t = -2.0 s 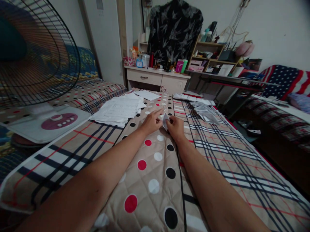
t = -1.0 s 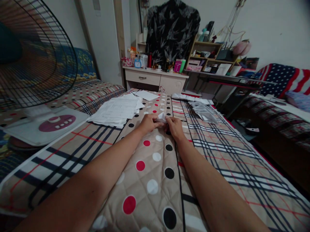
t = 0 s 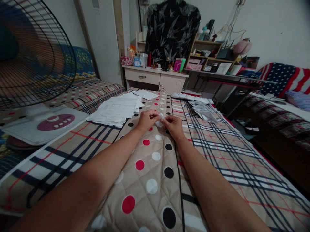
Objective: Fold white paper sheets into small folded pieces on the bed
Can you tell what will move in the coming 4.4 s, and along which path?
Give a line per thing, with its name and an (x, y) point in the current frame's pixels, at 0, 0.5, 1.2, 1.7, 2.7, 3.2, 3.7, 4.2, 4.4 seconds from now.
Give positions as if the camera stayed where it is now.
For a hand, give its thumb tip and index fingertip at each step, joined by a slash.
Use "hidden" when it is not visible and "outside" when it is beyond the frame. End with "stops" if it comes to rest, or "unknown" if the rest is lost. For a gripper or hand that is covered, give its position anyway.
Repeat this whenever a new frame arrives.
folded white paper piece: (160, 118) (160, 118) (159, 119) (164, 117) (159, 121) (159, 117) (157, 118) (155, 123) (154, 123)
left hand: (161, 117)/(160, 117) (159, 117)/(157, 118) (159, 118)/(161, 115) (166, 119)/(163, 121) (161, 122)/(157, 123) (160, 109)/(159, 115) (154, 106)/(153, 119) (159, 110)/(154, 120) (157, 109)/(151, 119)
right hand: (160, 118)/(164, 123) (158, 120)/(162, 125) (158, 121)/(163, 128) (167, 115)/(169, 123) (161, 118)/(166, 125) (162, 114)/(165, 123) (162, 115)/(164, 124) (157, 119)/(162, 127) (156, 121)/(161, 128)

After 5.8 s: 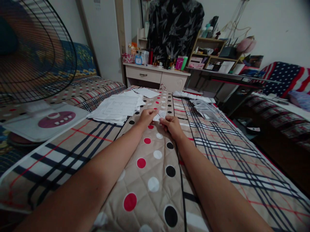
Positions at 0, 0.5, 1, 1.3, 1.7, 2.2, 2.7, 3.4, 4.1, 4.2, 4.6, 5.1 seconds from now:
left hand: (159, 109)/(156, 116) (155, 104)/(157, 115) (160, 112)/(159, 109) (160, 115)/(161, 111) (163, 112)/(162, 110) (162, 112)/(162, 112) (161, 112)/(161, 113) (161, 110)/(161, 106) (153, 116)/(158, 119) (155, 117)/(157, 120) (157, 116)/(160, 112) (161, 118)/(162, 116)
right hand: (159, 119)/(163, 125) (163, 115)/(166, 121) (165, 114)/(167, 110) (165, 114)/(166, 110) (165, 114)/(164, 113) (164, 115)/(162, 115) (165, 115)/(162, 115) (167, 115)/(164, 114) (173, 119)/(167, 119) (172, 119)/(167, 121) (171, 120)/(169, 115) (171, 121)/(167, 116)

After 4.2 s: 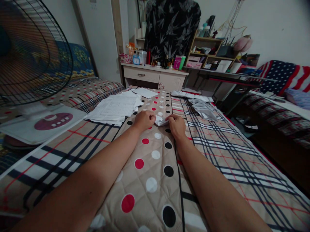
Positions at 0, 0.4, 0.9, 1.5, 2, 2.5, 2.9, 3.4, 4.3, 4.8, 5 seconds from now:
left hand: (153, 117)/(155, 120) (155, 116)/(159, 112) (159, 118)/(160, 116) (159, 122)/(161, 118) (157, 122)/(162, 117) (157, 120)/(162, 116) (157, 120)/(159, 118) (159, 121)/(158, 119) (159, 120)/(154, 119) (159, 121)/(159, 117) (160, 121)/(159, 116)
right hand: (170, 119)/(165, 121) (169, 120)/(167, 114) (169, 121)/(165, 116) (166, 123)/(164, 115) (167, 123)/(163, 114) (166, 121)/(164, 112) (159, 124)/(160, 117) (159, 124)/(160, 120) (160, 121)/(166, 120) stops

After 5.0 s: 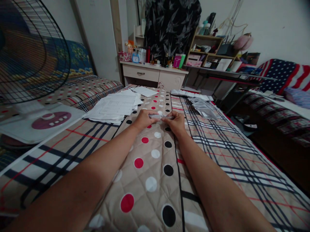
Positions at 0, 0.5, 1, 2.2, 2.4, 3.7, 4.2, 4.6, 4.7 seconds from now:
folded white paper piece: (157, 117) (158, 117) (161, 116) (158, 121) (158, 123) (156, 112) (157, 109) (161, 107) (161, 107)
left hand: (159, 120)/(159, 115) (160, 119)/(159, 116) (158, 116)/(159, 117) (155, 117)/(156, 118) (158, 119)/(157, 122) (161, 110)/(156, 120) (164, 112)/(158, 122) (167, 115)/(161, 124) (167, 115)/(161, 124)
right hand: (162, 118)/(167, 119) (162, 118)/(168, 119) (162, 116)/(168, 110) (162, 119)/(165, 124) (159, 122)/(160, 124) (161, 116)/(162, 119) (161, 113)/(164, 119) (165, 112)/(165, 117) (164, 111)/(164, 117)

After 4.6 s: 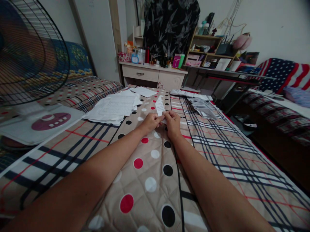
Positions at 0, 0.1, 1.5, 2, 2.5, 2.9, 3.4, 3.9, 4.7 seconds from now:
folded white paper piece: (160, 108) (160, 108) (163, 110) (163, 112) (162, 110) (160, 112) (159, 115) (159, 112) (159, 116)
left hand: (167, 115)/(161, 124) (167, 115)/(160, 125) (161, 107)/(157, 118) (158, 111)/(154, 119) (160, 108)/(159, 115) (164, 112)/(160, 116) (154, 108)/(153, 120) (153, 105)/(156, 109) (155, 118)/(158, 115)
right hand: (164, 112)/(165, 117) (164, 112)/(164, 117) (160, 108)/(162, 119) (171, 111)/(174, 118) (171, 107)/(173, 117) (163, 109)/(164, 121) (166, 112)/(164, 119) (165, 113)/(164, 110) (164, 116)/(161, 117)

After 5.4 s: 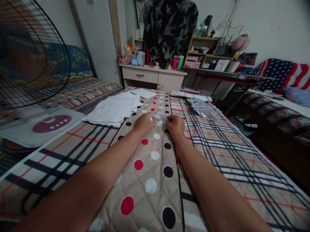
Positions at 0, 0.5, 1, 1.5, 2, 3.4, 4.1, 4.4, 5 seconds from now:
folded white paper piece: (159, 117) (161, 120) (160, 118) (201, 115) stops
white paper sheet: (113, 108) (113, 108) (113, 108) (113, 108) (113, 108) (120, 106) (123, 107) (123, 107) (150, 124)
left hand: (157, 119)/(156, 113) (158, 120)/(162, 117) (153, 121)/(160, 111) (160, 124)/(162, 111) (160, 125)/(165, 120) (127, 115)/(125, 114) (122, 107)/(122, 108) (120, 106)/(119, 108) (128, 114)/(132, 110)
right hand: (168, 121)/(166, 119) (165, 120)/(165, 121) (165, 120)/(166, 122) (210, 115)/(212, 115) (208, 115)/(211, 116) (193, 122)/(194, 122) (165, 120)/(163, 117) (133, 121)/(126, 115) (170, 138)/(162, 137)

